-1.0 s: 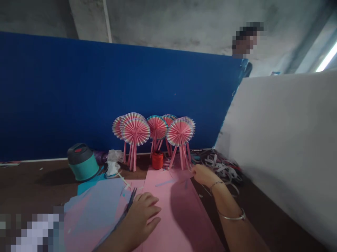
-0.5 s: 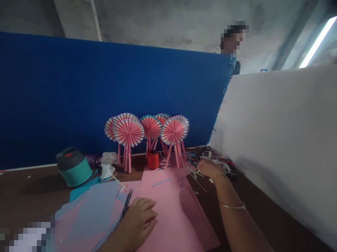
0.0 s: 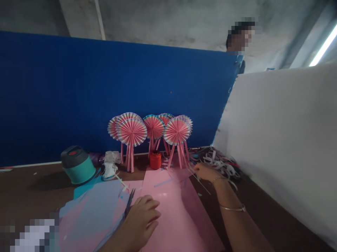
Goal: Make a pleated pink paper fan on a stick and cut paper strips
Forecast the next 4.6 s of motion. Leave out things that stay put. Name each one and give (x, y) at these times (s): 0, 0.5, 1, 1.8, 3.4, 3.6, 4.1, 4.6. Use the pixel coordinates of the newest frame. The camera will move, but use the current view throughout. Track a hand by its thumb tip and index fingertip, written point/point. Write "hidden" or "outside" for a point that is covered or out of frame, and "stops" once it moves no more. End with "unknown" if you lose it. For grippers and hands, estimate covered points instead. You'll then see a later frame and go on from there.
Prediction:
black-handled scissors: (129, 202) (129, 202) (129, 202) (129, 202) (170, 194) (163, 191) (162, 190) (156, 199)
small lavender paper sheet: (97, 209) (97, 209) (97, 209) (91, 212) (122, 184) (131, 187) (131, 188) hidden
left hand: (154, 222)/(161, 221) (156, 220)/(164, 221) (156, 218)/(164, 214) (113, 198)/(117, 195) (116, 180)/(118, 179) (127, 184)/(129, 179) (122, 185)/(122, 171) unknown
right hand: (198, 172)/(194, 175) (202, 172)/(199, 176) (171, 181)/(168, 186) (158, 189)/(156, 189) (170, 181)/(166, 172) (170, 182)/(165, 177) (171, 181)/(167, 180) (170, 194)/(167, 202)

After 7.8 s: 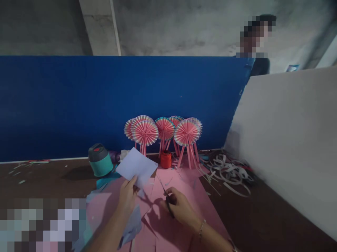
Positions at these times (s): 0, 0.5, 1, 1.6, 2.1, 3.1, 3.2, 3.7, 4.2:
black-handled scissors: (166, 195) (177, 185) (173, 188) (168, 193) stops
right hand: (161, 203)/(164, 198) (171, 188)/(175, 184) unknown

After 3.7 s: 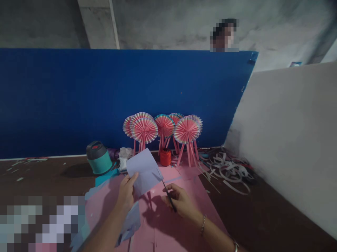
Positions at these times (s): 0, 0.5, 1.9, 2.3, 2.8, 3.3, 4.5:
black-handled scissors: (166, 191) (167, 190) (167, 189) (168, 189) (169, 188) (171, 188) (172, 185)
small lavender paper sheet: (144, 172) (144, 171) (147, 173) (150, 176) (152, 178) (154, 180) (156, 182)
left hand: (140, 173)/(139, 171) (140, 173)/(139, 171) (144, 175)/(143, 170) (148, 177)/(146, 172) (148, 177)/(146, 172) (152, 180)/(151, 176) (155, 183)/(154, 179)
right hand: (160, 197)/(163, 193) (159, 198)/(164, 193) (160, 197)/(164, 193) (160, 196)/(163, 192) (160, 195)/(164, 192) (166, 193)/(165, 190) (168, 189)/(168, 185)

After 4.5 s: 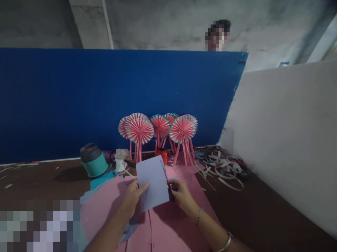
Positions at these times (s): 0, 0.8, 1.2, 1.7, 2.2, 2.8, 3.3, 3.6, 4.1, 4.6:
black-handled scissors: (168, 185) (170, 183) (171, 181) (177, 176) (172, 172) (167, 162) (164, 165) (175, 166) (168, 187) (167, 188)
small lavender paper sheet: (153, 183) (154, 185) (157, 186) (140, 173) (155, 226) (156, 247) (152, 198) (150, 178) (138, 170) (139, 172)
thin lavender paper strip: hidden hidden (168, 168) (169, 171) (169, 176) (170, 183) (169, 179) (169, 176) (167, 172) (167, 172)
left hand: (151, 184)/(151, 179) (153, 186)/(153, 180) (155, 187)/(155, 182) (139, 175)/(137, 171) (156, 224)/(161, 210) outside/(171, 234) unknown
right hand: (164, 189)/(165, 185) (166, 188)/(165, 183) (165, 182)/(167, 180) (171, 177)/(170, 175) (173, 176)/(171, 170) (172, 170)/(168, 163) (171, 170)/(165, 163) (167, 170)/(169, 165) (162, 195)/(163, 189) (161, 195)/(163, 191)

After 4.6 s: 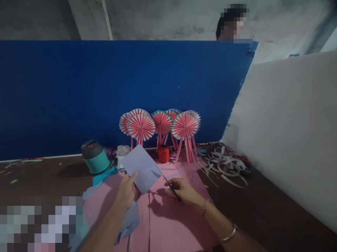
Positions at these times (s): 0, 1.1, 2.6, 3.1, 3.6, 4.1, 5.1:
small lavender paper sheet: (141, 169) (143, 170) (147, 172) (147, 172) (147, 172) (149, 174) (153, 176)
left hand: (138, 171)/(137, 165) (140, 171)/(138, 164) (144, 174)/(143, 167) (145, 174)/(144, 169) (146, 173)/(145, 168) (146, 174)/(146, 171) (151, 176)/(151, 173)
right hand: (163, 192)/(165, 187) (164, 192)/(165, 187) (165, 191)/(165, 186) (165, 191)/(167, 186) (164, 191)/(165, 186) (164, 192)/(166, 186) (171, 190)/(167, 186)

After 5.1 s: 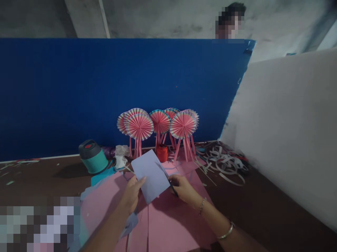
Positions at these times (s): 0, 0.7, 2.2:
small lavender paper sheet: (151, 176) (153, 178) (156, 180)
left hand: (148, 176)/(149, 172) (151, 178)/(151, 173) (153, 180)/(155, 176)
right hand: (169, 189)/(166, 185) (167, 186)/(165, 184) (165, 181)/(165, 179)

